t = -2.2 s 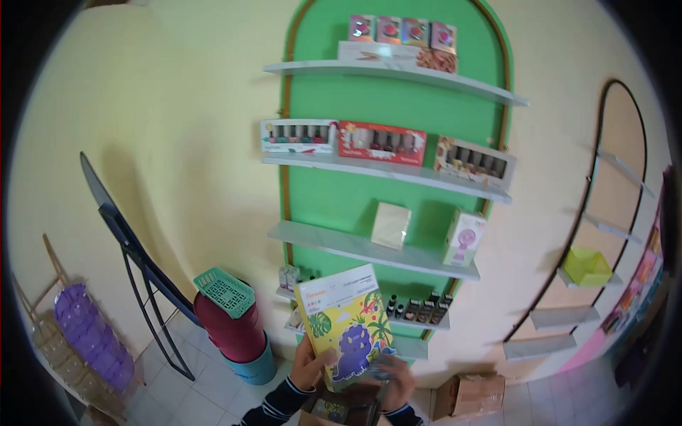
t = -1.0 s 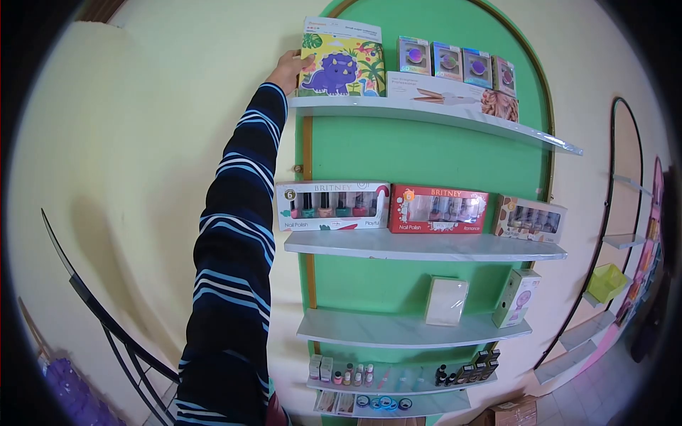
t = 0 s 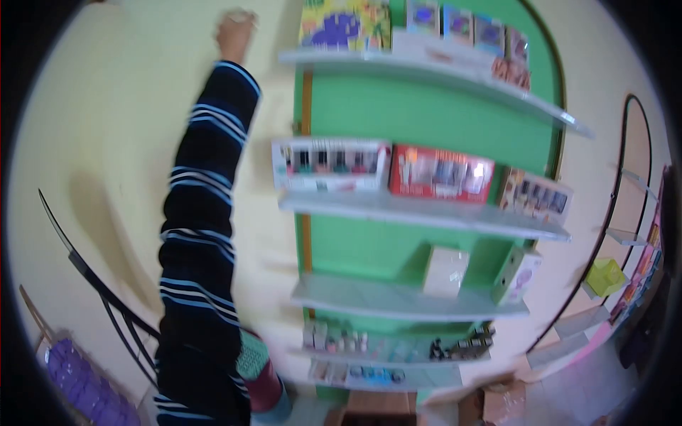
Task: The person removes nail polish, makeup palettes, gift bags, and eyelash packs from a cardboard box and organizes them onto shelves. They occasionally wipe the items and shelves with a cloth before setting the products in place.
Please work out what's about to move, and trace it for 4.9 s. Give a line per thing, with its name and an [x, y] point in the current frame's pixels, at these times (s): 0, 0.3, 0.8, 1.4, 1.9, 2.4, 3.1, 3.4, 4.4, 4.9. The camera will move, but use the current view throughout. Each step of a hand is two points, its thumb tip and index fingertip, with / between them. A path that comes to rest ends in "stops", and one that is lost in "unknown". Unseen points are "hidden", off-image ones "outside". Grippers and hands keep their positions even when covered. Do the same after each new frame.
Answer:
yellow dinosaur box: outside outside outside outside outside [399, 422] [510, 368] [632, 143] [543, 70] [544, 70]
gray cloth: hidden outside outside outside outside [414, 423] [545, 391] [633, 205] [567, 109] [570, 110]

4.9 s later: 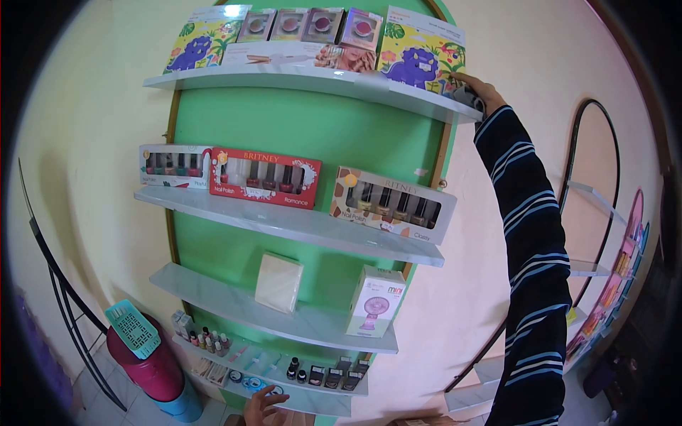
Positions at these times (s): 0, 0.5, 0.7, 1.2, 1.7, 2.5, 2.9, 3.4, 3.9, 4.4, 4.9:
gray cloth: [465, 97] [479, 333] [457, 411] hidden hidden outside [225, 417] outside outside outside [316, 420]
clear eyelash pack: hidden hidden hidden hidden outside outside outside outside outside outside [325, 398]
left hand: [284, 411]/[273, 388] outside/[232, 411] outside/[217, 421] outside outside outside outside/[214, 420] outside/[221, 421] outside outside outside
right hand: [452, 72]/[453, 83] [529, 213]/[526, 214] [461, 388]/[458, 394] outside outside outside outside outside outside outside [316, 405]/[334, 403]

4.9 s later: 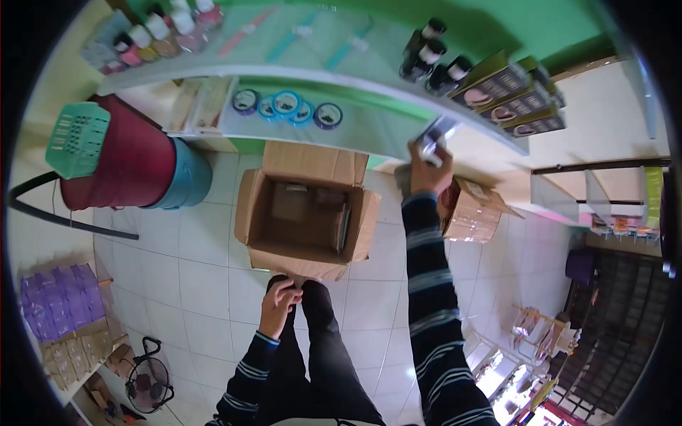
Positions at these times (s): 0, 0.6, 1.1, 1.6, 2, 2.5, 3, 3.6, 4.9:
gray cloth: [404, 178] [411, 159] [401, 231] [377, 238] [362, 243] [345, 248] [409, 298] outside hidden
clear eyelash pack: [435, 136] [437, 121] [433, 126] stops
pink floral gift bag: [338, 227] [338, 227] [338, 227] [338, 227] [332, 226] [323, 221] [322, 341] outside hidden
left hand: [292, 288]/[292, 281] [303, 291]/[302, 283] [295, 293]/[294, 286] [284, 287]/[284, 279] [277, 289]/[277, 281] [273, 289]/[268, 278] [305, 362]/[290, 301] outside/[215, 401] unknown
right hand: [409, 147]/[436, 147] [413, 131]/[441, 139] [409, 205]/[426, 202] [332, 237]/[341, 236] [338, 234]/[346, 228] [343, 232]/[347, 223] [399, 284]/[418, 262] outside unknown

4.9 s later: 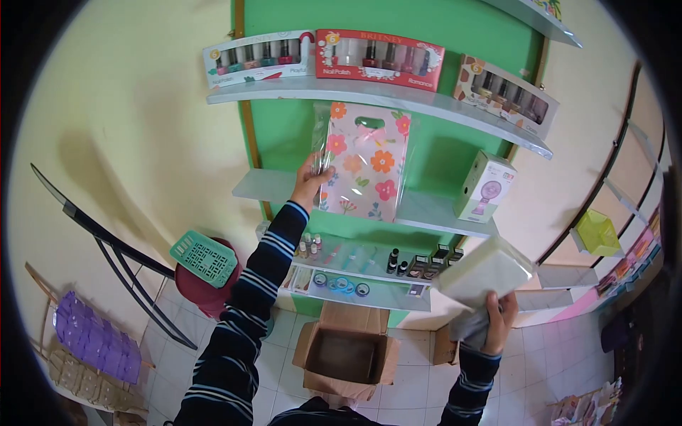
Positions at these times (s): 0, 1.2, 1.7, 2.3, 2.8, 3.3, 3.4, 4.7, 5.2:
gray cloth: [470, 326] [419, 217] [438, 238] [443, 227] [462, 287] [424, 343] [409, 361] [406, 350] [360, 315]
pink floral gift bag: [363, 162] [403, 148] [402, 151] [404, 144] stops
cream wrapped case: [485, 274] [411, 179] [402, 222] [405, 188] [403, 180] stops
blue floral gift bag: hidden hidden hidden hidden hidden hidden hidden [355, 365] [353, 341]
left hand: [333, 168]/[325, 150] [376, 154]/[367, 140] [360, 163]/[349, 152] [391, 195]/[384, 168] [392, 187]/[383, 164] [319, 248]/[310, 239] [309, 287]/[302, 281] [334, 379]/[340, 355] [332, 365]/[319, 328]
right hand: [489, 293]/[492, 279] [419, 187]/[424, 189] [427, 234]/[430, 218] [442, 222]/[454, 197] [464, 278]/[481, 259] [433, 327]/[436, 320] [417, 342]/[419, 337] [391, 337]/[392, 334] [353, 353]/[346, 334]

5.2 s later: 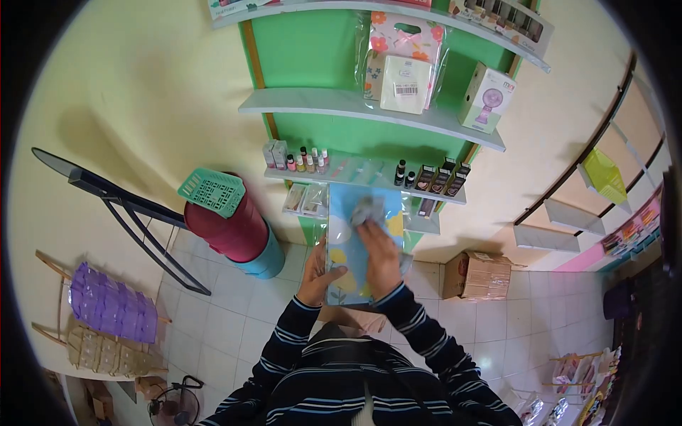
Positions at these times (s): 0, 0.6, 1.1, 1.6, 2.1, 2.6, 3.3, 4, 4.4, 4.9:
gray cloth: [368, 212] [347, 230] [417, 293] [415, 293] [420, 123] [418, 122] [429, 125] [458, 157] [426, 199] [374, 266]
pink floral gift bag: [402, 55] [402, 55] [402, 55] [402, 55] [406, 63] [416, 65] stops
blue floral gift bag: [362, 245] [289, 139] [307, 58] [311, 58] [310, 58] [315, 57] stops
left hand: [341, 270]/[327, 232] [274, 173]/[260, 144] [288, 73]/[283, 57] [288, 70]/[287, 61] [286, 72]/[285, 61] [292, 72]/[290, 63] [290, 73]/[278, 66] [293, 92]/[262, 74] [302, 252]/[278, 240] [340, 339]/[330, 325]
right hand: [363, 255]/[354, 232] [372, 258]/[360, 239] [433, 305]/[430, 284] [440, 297]/[433, 285] [438, 90]/[447, 86] [443, 92]/[447, 92] [460, 92]/[476, 91] [464, 113]/[499, 115] [432, 189]/[450, 184] [352, 279]/[350, 274]

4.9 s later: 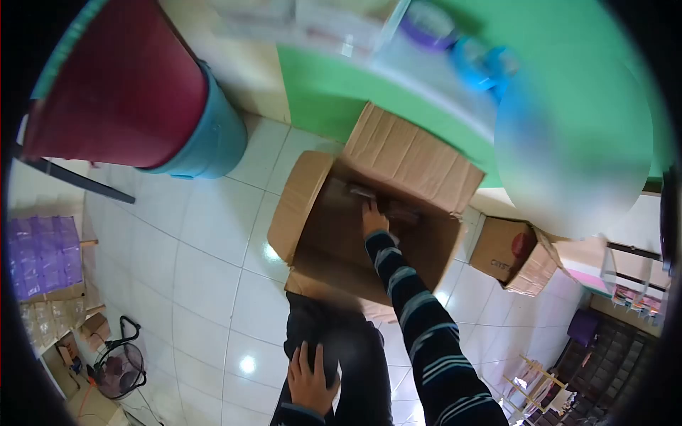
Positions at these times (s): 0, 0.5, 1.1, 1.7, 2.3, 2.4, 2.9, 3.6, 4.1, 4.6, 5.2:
gray cloth: [480, 286] [357, 246] hidden hidden hidden hidden hidden hidden hidden hidden hidden
brown wrapped case: [362, 194] [356, 217] hidden hidden hidden hidden hidden hidden hidden hidden hidden
left hand: [336, 377]/[319, 349] [328, 376]/[305, 348] unknown
right hand: [366, 216]/[365, 205] [365, 223]/[374, 217] unknown

